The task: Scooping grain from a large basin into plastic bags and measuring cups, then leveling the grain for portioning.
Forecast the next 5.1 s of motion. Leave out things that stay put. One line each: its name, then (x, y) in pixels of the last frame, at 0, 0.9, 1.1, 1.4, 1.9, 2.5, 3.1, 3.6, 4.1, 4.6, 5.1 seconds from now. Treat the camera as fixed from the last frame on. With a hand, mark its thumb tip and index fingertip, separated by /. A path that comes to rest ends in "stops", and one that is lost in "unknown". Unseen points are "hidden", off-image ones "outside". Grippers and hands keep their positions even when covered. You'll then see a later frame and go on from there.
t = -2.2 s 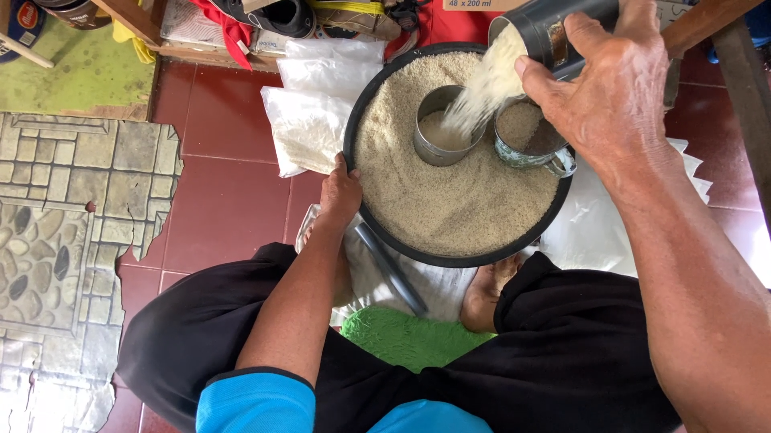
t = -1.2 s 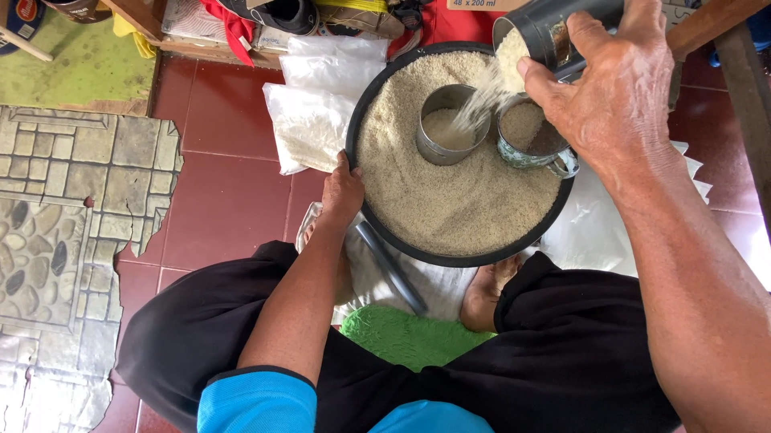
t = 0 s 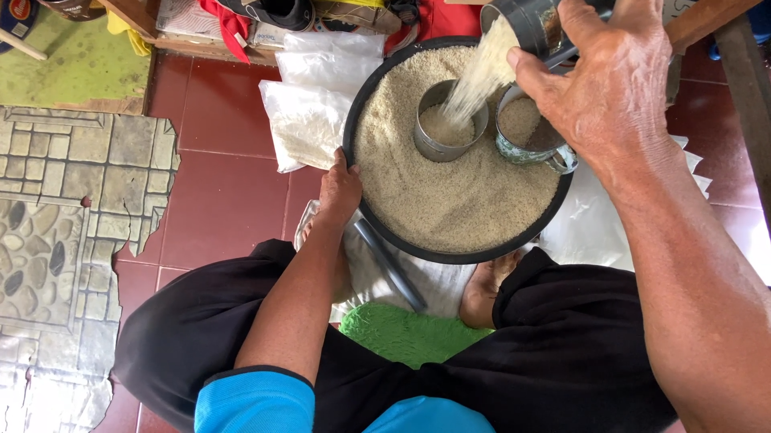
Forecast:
small dark metal measuring cup: (536, 19) (537, 18) (544, 17) (547, 19) (540, 16) (541, 16) (545, 13) (540, 20) (442, 112) (367, 157) (373, 150)
green and white enamel mug: (526, 130) (526, 130) (526, 130) (526, 130) (526, 130) (526, 130) (526, 130) (526, 130) (526, 130) (526, 130) (544, 120)
left hand: (353, 167)/(336, 148) (353, 167)/(335, 149) (353, 167)/(335, 148) (352, 167)/(336, 148) (353, 167)/(336, 148) (354, 166)/(336, 149) (352, 166)/(336, 148) (352, 166)/(335, 148) (392, 153)/(390, 101) (341, 171)/(357, 168) (339, 150)/(348, 162)
right hand: (512, 59)/outside (514, 58)/outside (515, 59)/outside (519, 62)/outside (513, 60)/outside (510, 66)/(569, 21) (513, 65)/(571, 14) (511, 70)/(564, 4) (437, 123)/(458, 129) (511, 102)/(496, 97) (559, 154)/(564, 153)

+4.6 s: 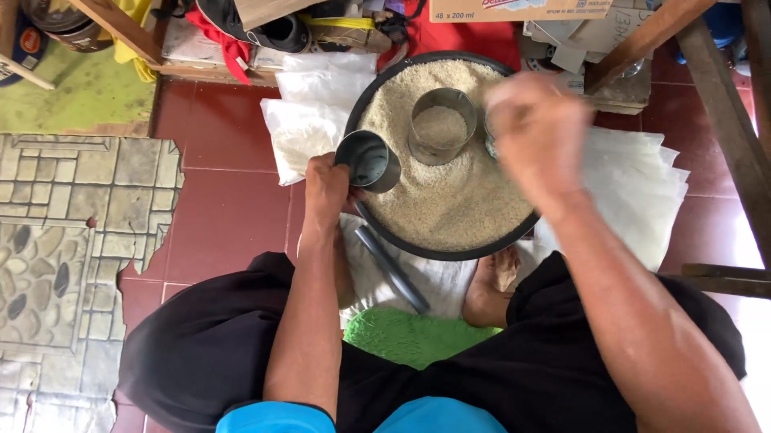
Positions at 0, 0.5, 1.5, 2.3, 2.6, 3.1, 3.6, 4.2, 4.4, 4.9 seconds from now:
small dark metal measuring cup: (367, 162) (372, 157) (370, 157) (370, 157) (370, 157) (370, 157) (392, 174) (440, 194) (446, 194) (449, 192)
green and white enamel mug: (493, 135) (524, 123) (529, 152) (507, 169) (512, 164) (531, 145) (562, 120) (559, 129) (547, 147) (547, 146)
left hand: (344, 176)/(358, 173) (340, 158)/(348, 169) (427, 204)/(419, 182) (477, 177)/(456, 164) (541, 172)/(520, 155) (349, 141)/(335, 135) (371, 181)/(379, 187) (418, 209)/(425, 201) (425, 210)/(426, 203) (430, 203)/(431, 200)
right hand: (497, 99)/(484, 96) (546, 155)/(550, 154) (515, 208)/(524, 203) (493, 208)/(494, 212) (538, 194)/(537, 201) (559, 165)/(574, 180) (599, 126)/(615, 136) (589, 145)/(602, 146) (569, 162)/(575, 166) (560, 159)/(573, 173)

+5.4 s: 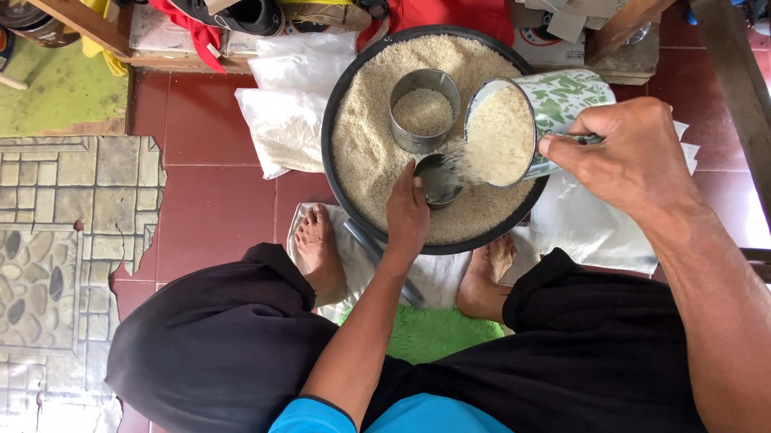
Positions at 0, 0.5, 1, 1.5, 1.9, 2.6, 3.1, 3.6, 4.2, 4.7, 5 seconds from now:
green and white enamel mug: (536, 125) (544, 126) (539, 123) (548, 118) (547, 115) (552, 110) (546, 108) (550, 103) (557, 100) (544, 105) (545, 107)
left hand: (417, 181)/(412, 161) (423, 179)/(419, 159) (411, 187)/(439, 219) (407, 195)/(434, 212) (398, 202)/(413, 215) (399, 207)/(411, 217) (398, 208)/(411, 216) (409, 208)/(420, 219) (471, 242)/(483, 236) stops
right hand: (545, 143)/(562, 163) (544, 146)/(567, 169) (539, 142)/(561, 162) (544, 140)/(570, 153) (545, 138)/(569, 152) (546, 135)/(581, 149) (539, 137)/(565, 147) (544, 138)/(577, 163) (549, 142)/(574, 161) (542, 148)/(564, 159) (541, 148)/(561, 161)

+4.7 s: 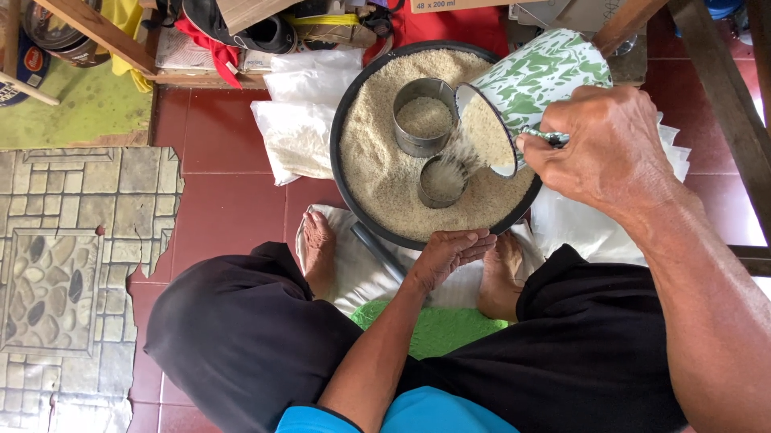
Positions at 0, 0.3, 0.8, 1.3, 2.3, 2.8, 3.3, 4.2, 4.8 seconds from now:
green and white enamel mug: (532, 99) (533, 100) (520, 99) (532, 93) (531, 91) (511, 94) (524, 97) (532, 106) (503, 109)
left hand: (477, 238)/(488, 230) (476, 237)/(487, 230) (476, 236)/(487, 230) (476, 236)/(487, 230) (475, 234)/(488, 229) (476, 235)/(488, 229) (474, 233)/(487, 229) (331, 189)/(340, 194) (380, 249)/(376, 253)
right hand: (532, 137)/(553, 147) (531, 138)/(550, 149) (522, 141)/(547, 154) (532, 138)/(562, 160) (529, 139)/(559, 159) (518, 147)/(553, 163) (530, 143)/(554, 165) (569, 111)/(578, 128) (528, 126)/(531, 139)

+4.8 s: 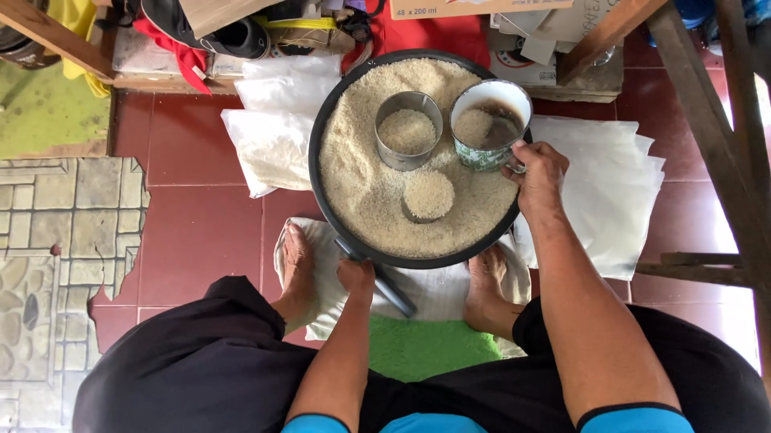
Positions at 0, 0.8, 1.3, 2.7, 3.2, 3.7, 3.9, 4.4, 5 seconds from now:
gray leveling pipe: (381, 281) (384, 267) (419, 233) (452, 204) (463, 197) (391, 216) (325, 243) (346, 259) hidden
left hand: (364, 260)/(360, 264) (386, 218)/(377, 216) (388, 205)/(392, 205) (401, 194)/(403, 186) (401, 193)/(401, 187) (397, 199)/(400, 205) (327, 200)/(327, 207) (342, 238)/(325, 235) (384, 182)/(397, 180)
right hand: (514, 141)/(517, 155) (422, 245)/(425, 224) (428, 256)/(439, 233) (458, 233)/(468, 213) (462, 228)/(475, 208) (404, 243)/(417, 217) (404, 225)/(414, 213) (400, 213)/(446, 173) (397, 222)/(443, 168)

